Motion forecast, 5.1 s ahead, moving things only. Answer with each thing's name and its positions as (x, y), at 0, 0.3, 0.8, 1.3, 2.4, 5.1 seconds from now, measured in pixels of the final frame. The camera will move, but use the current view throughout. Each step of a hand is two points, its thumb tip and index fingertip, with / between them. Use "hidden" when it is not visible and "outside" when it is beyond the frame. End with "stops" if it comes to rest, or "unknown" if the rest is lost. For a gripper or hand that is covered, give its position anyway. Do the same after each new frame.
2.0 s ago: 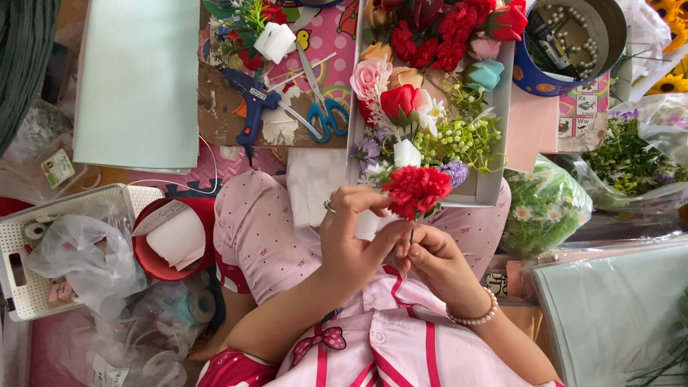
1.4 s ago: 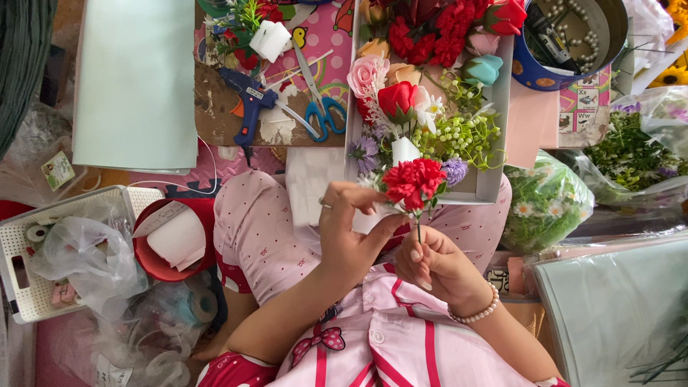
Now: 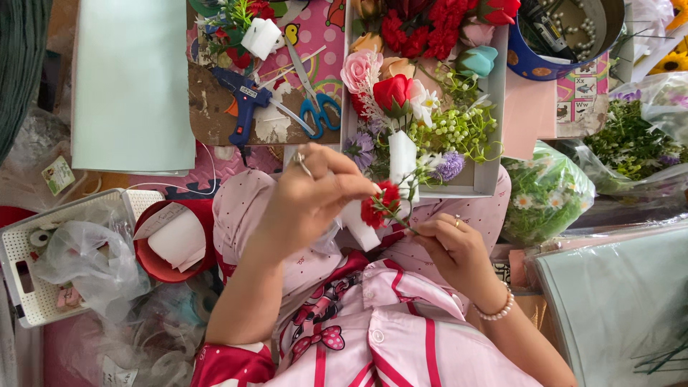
red carnation with green leaves: (381, 204) (409, 196) (442, 183) (417, 179) (386, 231) (479, 226)
red rose and white orchid arrangement on foam block: (398, 111) (398, 111) (398, 111) (398, 111) (398, 111) (378, 244)
left hand: (366, 187)/(374, 191) (340, 180)/(341, 170) (414, 216)/(393, 172) (400, 232)/(390, 225) (387, 242)/(389, 228) (377, 228)/(370, 225)
right hand: (415, 233)/(414, 234) (426, 236)/(421, 240) (450, 250)/(451, 256) (434, 232)/(426, 237) (394, 258)/(395, 255) (486, 235)/(462, 203)

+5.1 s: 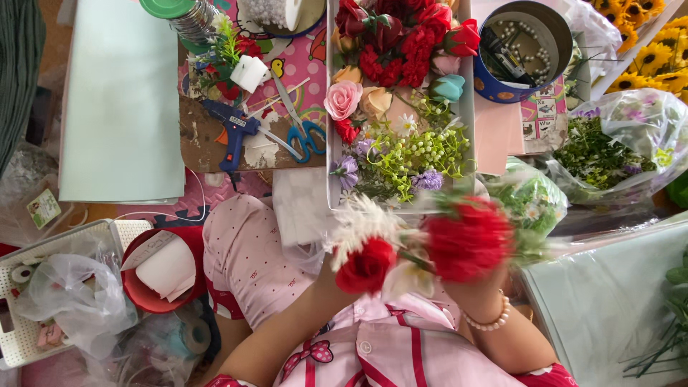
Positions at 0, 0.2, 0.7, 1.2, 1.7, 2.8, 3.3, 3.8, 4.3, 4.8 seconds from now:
red carnation with green leaves: (469, 239) (464, 227) (467, 237) (468, 232) (606, 284) (462, 248) (459, 257) (452, 233) (445, 226) (435, 207)
red rose and white orchid arrangement on foam block: (374, 261) (381, 248) (388, 263) (388, 268) (379, 276) (376, 277) (381, 277) (389, 271) (404, 251) (373, 241)
left hand: (371, 246)/(365, 243) (379, 244)/(385, 235) (358, 253)/(375, 246) (348, 248)/(360, 272) (391, 242)/(412, 243) (347, 260)/(371, 244) (360, 233)/(371, 233) (377, 236)/(374, 222) (366, 212)/(371, 214) (347, 218)/(355, 208)
right hand: (475, 247)/(451, 217) (429, 240)/(436, 244) (488, 233)/(451, 208) (470, 234)/(449, 210) (432, 297)/(396, 270) (492, 245)/(448, 208) (486, 242)/(441, 187) (452, 230)/(465, 218) (413, 211)/(436, 211) (461, 277)/(466, 265)

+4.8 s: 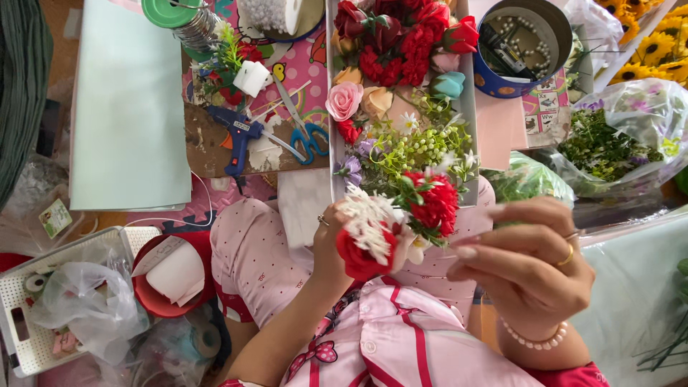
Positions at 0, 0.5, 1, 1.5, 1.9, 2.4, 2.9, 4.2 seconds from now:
red carnation with green leaves: (433, 203) (423, 204) (432, 214) (393, 109) (360, 93) (317, 95) (312, 130) (336, 125)
red rose and white orchid arrangement on foam block: (372, 239) (366, 235) (375, 241) (362, 141) (328, 118) (288, 123) (283, 160) (305, 152)
left hand: (346, 217)/(354, 206) (359, 230)/(358, 224) (356, 229)/(362, 223) (369, 194)/(355, 177) (328, 172)/(321, 158) (311, 187)/(298, 168) (291, 220)/(286, 196) (304, 213)/(301, 187)
right hand: (453, 268)/(458, 256) (481, 255)/(515, 248) (478, 255)/(508, 214) outside (586, 226)/(586, 222) (511, 203)/(521, 192) (457, 122)/(450, 123) (430, 123)/(425, 120)

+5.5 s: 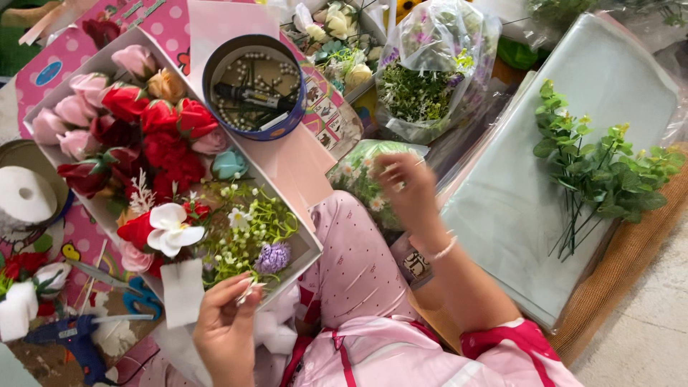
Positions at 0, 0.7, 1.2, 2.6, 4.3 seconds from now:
small white daisy: (248, 290) (238, 293) (240, 292) (239, 274) (229, 309)
light green leafy sprig: hidden hidden hidden (378, 34) (250, 330)
left hand: (256, 293)/(247, 286) (246, 292)/(238, 290) (248, 290)/(236, 281) (267, 308)/(263, 293) (257, 346)/(248, 345)
right hand: (379, 179)/(375, 168) (380, 183)/(385, 166) (389, 134)/(386, 128) (384, 34)/(392, 13) (266, 71)/(267, 62)

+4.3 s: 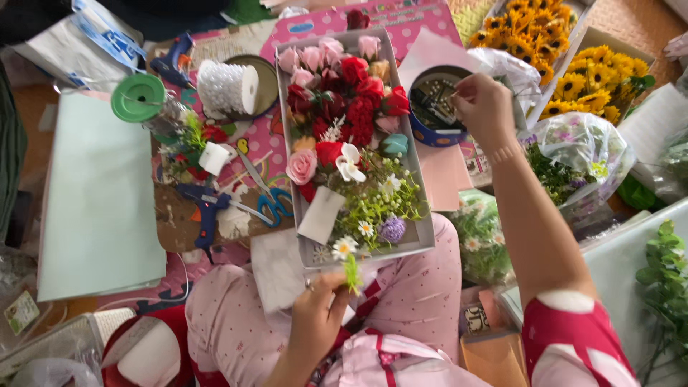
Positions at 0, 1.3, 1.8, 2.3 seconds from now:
small white daisy: (344, 248) (284, 218) (311, 191) (315, 200)
light green leafy sprig: (351, 274) (306, 252) (327, 226) (326, 233)
left hand: (350, 291)/(345, 285) (323, 276)/(328, 277) (334, 258)/(335, 259) (345, 260)/(350, 261)
right hand: (453, 100)/(458, 95) (403, 195)/(400, 196) (357, 280)/(358, 272) (358, 275)/(358, 272)

